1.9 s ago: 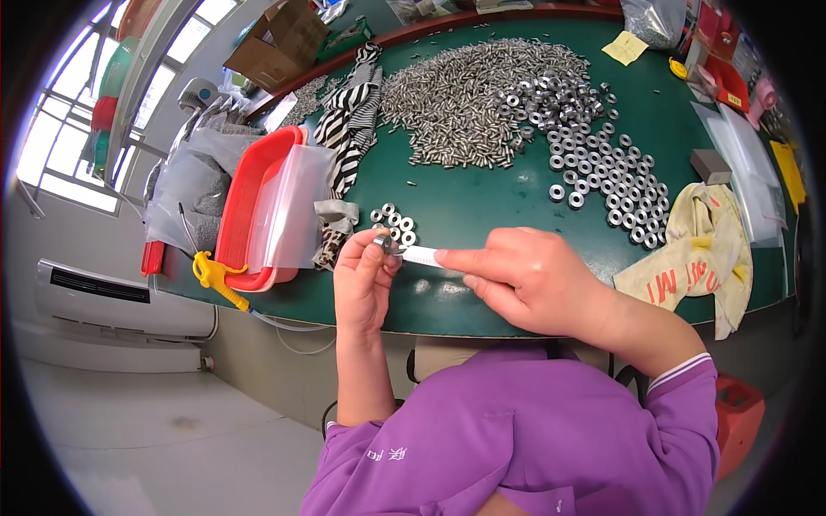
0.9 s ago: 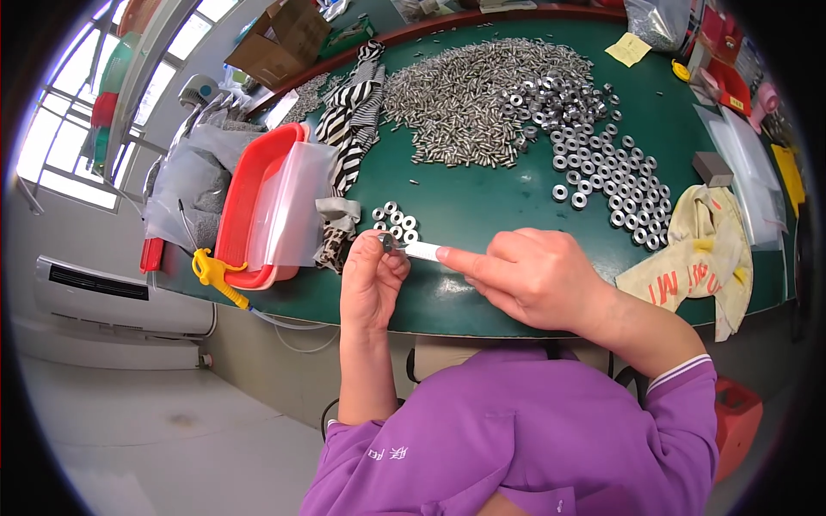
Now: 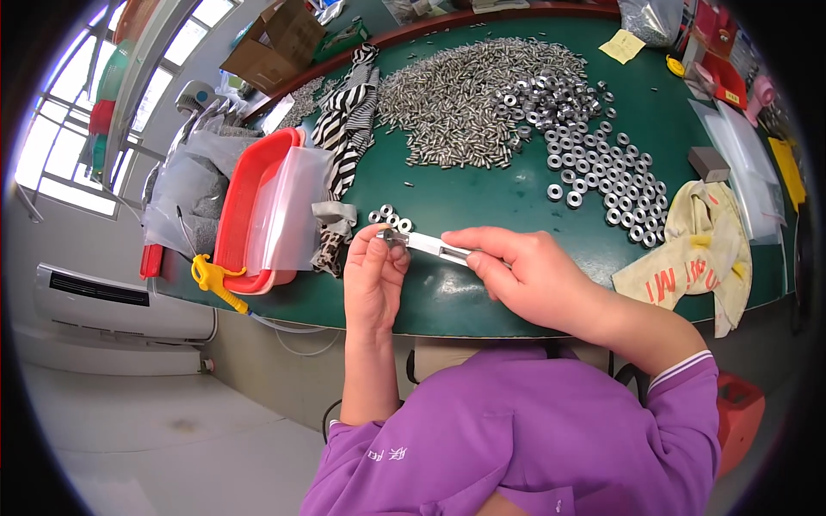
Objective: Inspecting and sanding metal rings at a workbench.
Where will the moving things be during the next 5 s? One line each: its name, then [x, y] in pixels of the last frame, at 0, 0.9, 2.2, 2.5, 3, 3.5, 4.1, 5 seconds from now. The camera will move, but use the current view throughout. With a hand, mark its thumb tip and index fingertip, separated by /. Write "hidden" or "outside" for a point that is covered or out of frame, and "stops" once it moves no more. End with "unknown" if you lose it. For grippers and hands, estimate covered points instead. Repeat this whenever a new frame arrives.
metal ring: [390, 236] [384, 248] [392, 250] [390, 254] [322, 269] [270, 329] [254, 397] [258, 427]
white craft knife: [439, 249] [427, 256] [447, 250] [443, 254] [470, 205] [474, 219] stops
yellow air blow gun: [212, 276] [212, 276] [212, 276] [212, 276] [212, 276] [212, 276] [209, 258] [295, 404]
left hand: [376, 240]/[382, 227] [364, 242]/[380, 236] [371, 237]/[389, 240] [370, 235]/[387, 243] [312, 269]/[317, 256] [266, 338]/[262, 322] [253, 406]/[246, 392] [257, 433]/[254, 421]
right hand: [476, 261]/[456, 242] [478, 275]/[443, 258] [486, 272]/[457, 259] [482, 271]/[442, 263] [513, 235]/[475, 213] [354, 293]/[315, 264] [210, 272]/[221, 253] [314, 409]/[303, 391]

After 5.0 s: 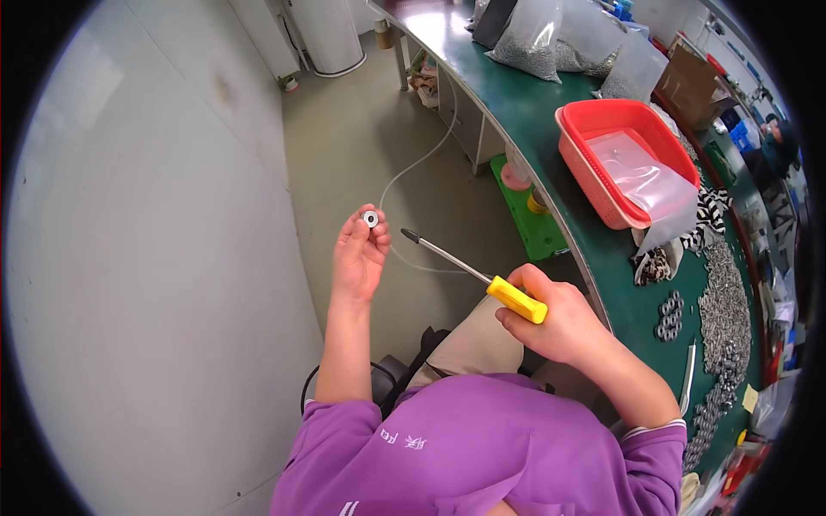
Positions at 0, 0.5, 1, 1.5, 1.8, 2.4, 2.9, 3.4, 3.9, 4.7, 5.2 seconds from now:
metal ring: [370, 218] [381, 224] [390, 228] [390, 223] [390, 221] [405, 214] [409, 212] [430, 236] [454, 246] [519, 256] [668, 277]
yellow air blow gun: [514, 298] [515, 300] [507, 298] [505, 297] [509, 299] [518, 297] [607, 229] [684, 137] [600, 121] [615, 139] [615, 139]
left hand: [360, 221]/[372, 207] [387, 229]/[385, 209] [392, 235]/[374, 191] [394, 229]/[374, 184] [394, 227]/[373, 182] [406, 222]/[390, 175] [408, 218]/[390, 179] [429, 240]/[429, 221] [454, 251]/[450, 226] [518, 261]/[525, 242] [662, 281]/[676, 263]
right hand: [506, 319]/[515, 290] [510, 319]/[520, 291] [505, 310]/[513, 288] [502, 315]/[511, 287] [504, 317]/[516, 289] [512, 317]/[524, 290] [578, 241]/[585, 209] [669, 109]/[648, 107] [579, 106]/[615, 113] [679, 227]/[678, 203] [674, 209]/[675, 208]

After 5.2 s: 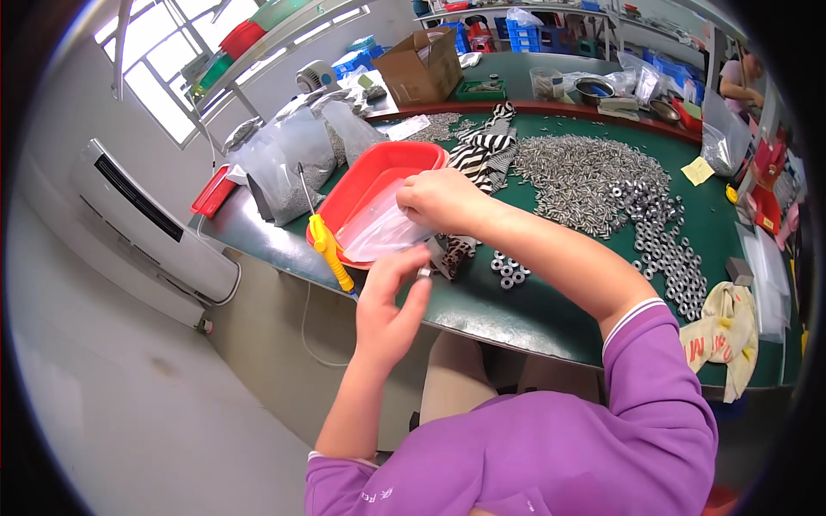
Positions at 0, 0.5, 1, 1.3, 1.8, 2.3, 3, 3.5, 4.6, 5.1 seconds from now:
clear plastic bag: [385, 226] [350, 216] [368, 214] [349, 228] [352, 200] [426, 223] stops
metal ring: hidden hidden hidden hidden hidden hidden [490, 243] [513, 268] [527, 282] [511, 284]
left hand: [421, 281]/[419, 257] [389, 205]/[383, 203] [402, 202]/[399, 190] [392, 192]/[397, 174] [379, 191]/[381, 187] [434, 178]/[429, 160] [484, 249]/[490, 234] [507, 274]/[513, 256] [513, 280]/[529, 278] [498, 284]/[510, 265]
right hand: [415, 210]/[417, 207] [396, 195]/[380, 193] [406, 197]/[393, 195] [390, 220]/[367, 209] [640, 234]/[631, 223] [635, 269]/[629, 259] [625, 276]/[619, 267] [623, 279]/[617, 271] [622, 281]/[616, 271] [707, 218]/[705, 203]

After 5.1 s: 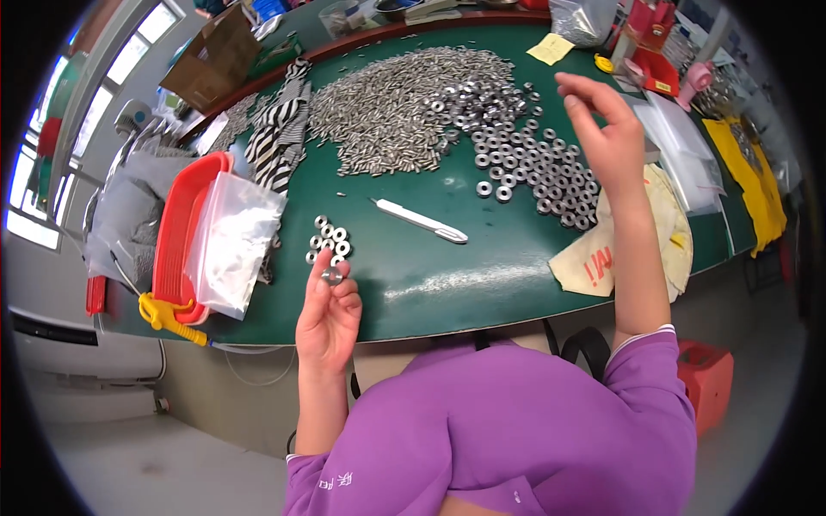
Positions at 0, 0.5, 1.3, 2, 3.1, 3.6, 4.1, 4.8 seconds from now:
metal ring: [333, 275] [340, 271] hidden hidden [343, 261] stops
gray sanding sponge block: [636, 147] [633, 144] [371, 236] [367, 257] [388, 256] stops
left hand: [317, 283]/[325, 253] [327, 281]/[332, 256] [356, 265]/[358, 243] [340, 258]/[361, 238] [333, 270]/[333, 248] [334, 270]/[335, 248] unknown
right hand: [573, 102]/[564, 83] [631, 153]/[643, 140] [393, 289]/[370, 237] [392, 285]/[372, 232] [498, 178]/[501, 174] [487, 188]/[489, 176] [488, 189]/[489, 181] [498, 169]/[494, 166]

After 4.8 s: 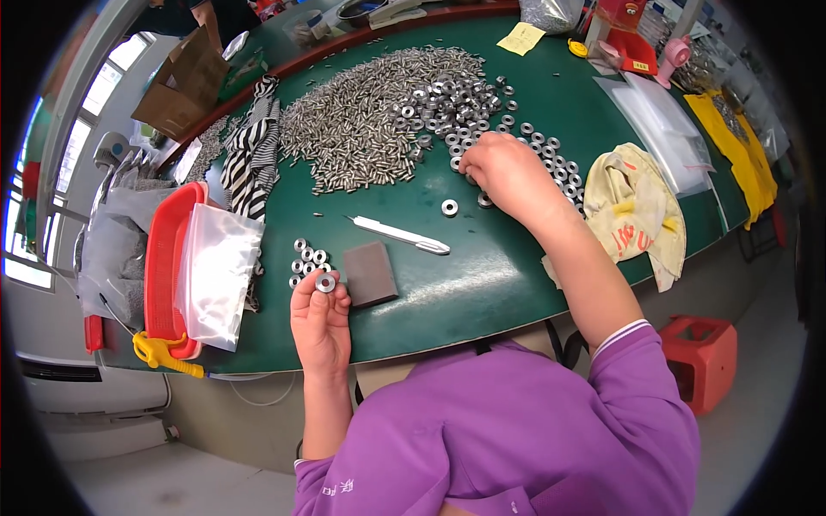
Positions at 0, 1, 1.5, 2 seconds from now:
gray sanding sponge block: [369, 273] [369, 273] [368, 267] [336, 273]
right hand: [477, 170]/[472, 167] [439, 199]/[429, 183] [391, 285]/[368, 248] [365, 314]/[335, 264]

